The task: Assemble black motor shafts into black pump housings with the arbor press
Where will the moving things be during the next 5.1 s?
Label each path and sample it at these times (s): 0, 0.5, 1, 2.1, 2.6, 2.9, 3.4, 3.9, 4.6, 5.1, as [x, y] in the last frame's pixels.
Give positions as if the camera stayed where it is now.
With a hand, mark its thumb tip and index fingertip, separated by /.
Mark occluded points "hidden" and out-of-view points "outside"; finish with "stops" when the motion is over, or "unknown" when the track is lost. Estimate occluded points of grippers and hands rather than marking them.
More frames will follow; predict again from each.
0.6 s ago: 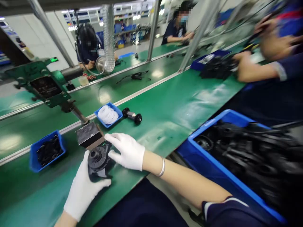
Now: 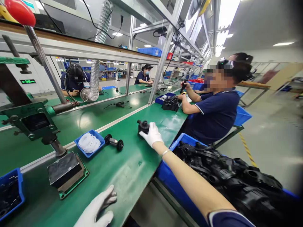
black motor shaft with impeller: [110, 141] [109, 140] hidden [69, 214] [65, 212] [60, 225] [63, 220] [64, 222] [57, 210] [64, 198]
left hand: [109, 213]/[113, 189] [110, 211]/[115, 193] [109, 212]/[113, 191] [78, 220]/[79, 217] [71, 219]/[72, 216] [70, 225]/outside [70, 225]/outside outside [51, 213]/[50, 220] [4, 178]/[13, 177]
right hand: [140, 135]/[146, 126] [110, 143]/[113, 137] unknown

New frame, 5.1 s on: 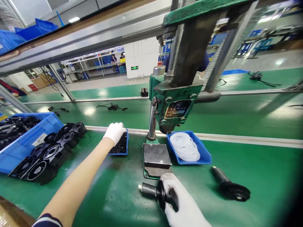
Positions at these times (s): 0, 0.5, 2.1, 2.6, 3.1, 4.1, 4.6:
black motor shaft with impeller: [157, 192] [160, 190] [166, 192] [164, 193] [159, 188] [173, 200] outside
small black rubber bushing: hidden [122, 138] [146, 182] [145, 183] [141, 178] [151, 187] [140, 222]
black pump housing body: hidden hidden hidden hidden [29, 176] [128, 193] [121, 214]
left hand: [123, 132]/[125, 134] [123, 136]/[122, 135] [154, 204]/[143, 166] [149, 210]/[141, 166] [46, 178]/[45, 176] [134, 197]/[130, 194] [105, 190]/[115, 187]
right hand: [167, 203]/[166, 198] [170, 199]/[171, 195] [175, 202]/[181, 199] [169, 203]/[172, 198] [162, 193]/[167, 186] [179, 207]/[190, 204] outside

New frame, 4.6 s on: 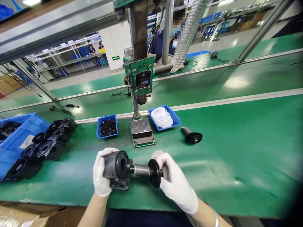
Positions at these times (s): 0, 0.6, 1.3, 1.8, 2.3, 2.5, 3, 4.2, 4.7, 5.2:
black motor shaft with impeller: [149, 172] [151, 181] [153, 163] [158, 162] [157, 163] [157, 162] [157, 163] [158, 163] [151, 158] [153, 160]
black pump housing body: [117, 169] [133, 178] [152, 168] [158, 168] [158, 169] [158, 168] [157, 169] [157, 168] [157, 180] [155, 167]
left hand: [102, 158]/[110, 154] [127, 180]/[131, 167] [145, 149]/[148, 147] [166, 185]/[144, 145] [162, 181]/[144, 146] [162, 183]/[144, 144] [97, 170]/[101, 170] [162, 179]/[144, 145] [155, 176]/[144, 150] [154, 177]/[139, 147]
right hand: [155, 175]/[163, 171] [153, 188]/[153, 177] [156, 169]/[149, 158] [155, 177]/[149, 153] [157, 180]/[147, 154] [156, 180]/[147, 155] [157, 179]/[147, 154] [155, 175]/[150, 149] [162, 160]/[153, 150] unknown

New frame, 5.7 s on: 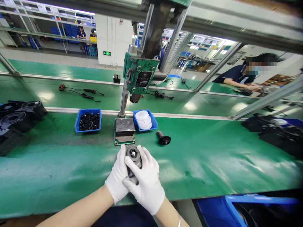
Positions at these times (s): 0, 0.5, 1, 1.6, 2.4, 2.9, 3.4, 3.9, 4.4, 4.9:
black motor shaft with impeller: [134, 154] [141, 153] [137, 156] [135, 152] [135, 155] [134, 155] [135, 155] [134, 154] stops
black pump housing body: [134, 163] [140, 159] [137, 163] [134, 158] [135, 160] stops
left hand: [139, 173]/[122, 145] [106, 159]/[97, 142] [109, 159]/[105, 144] [134, 170]/[126, 139] [132, 169]/[124, 140] [131, 169]/[123, 141] [130, 169]/[125, 142] [130, 168]/[125, 141] [127, 156]/[131, 151] [123, 156]/[125, 158]
right hand: [128, 179]/[128, 158] [138, 171]/[131, 159] [132, 178]/[129, 164] unknown

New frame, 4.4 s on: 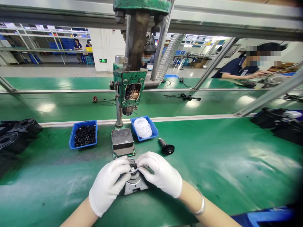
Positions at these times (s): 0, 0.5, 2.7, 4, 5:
black pump housing body: [134, 178] [133, 180] [129, 173] [126, 175] [122, 174]
black pump cover with nozzle: hidden hidden [197, 194] [131, 165] [127, 164]
left hand: [126, 174]/[129, 168] [121, 175]/[124, 176] [134, 181]/[121, 149] [132, 194]/[126, 155] [132, 191]/[121, 149]
right hand: [141, 166]/[139, 167] [135, 193]/[136, 174] [211, 191]/[205, 175] [128, 163]/[126, 153] [126, 165]/[124, 149]

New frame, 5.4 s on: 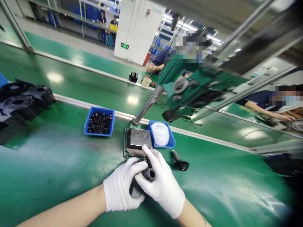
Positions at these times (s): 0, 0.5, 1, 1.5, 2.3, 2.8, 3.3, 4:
black pump housing body: [139, 182] [152, 152] [151, 138] [153, 139] [152, 140] [142, 170] [129, 184] [129, 181]
black pump cover with nozzle: [146, 174] [154, 139] [153, 129] [156, 128] [156, 128] [143, 161] [130, 177] [130, 175]
arbor press lever with red knob: [246, 68] [246, 68] hidden hidden hidden [253, 76] stops
left hand: [138, 192]/[146, 165] [149, 161]/[154, 131] [151, 143]/[153, 118] [157, 145]/[153, 118] [157, 145]/[150, 116] [143, 181]/[147, 147] [109, 191]/[125, 162] [116, 186]/[124, 157]

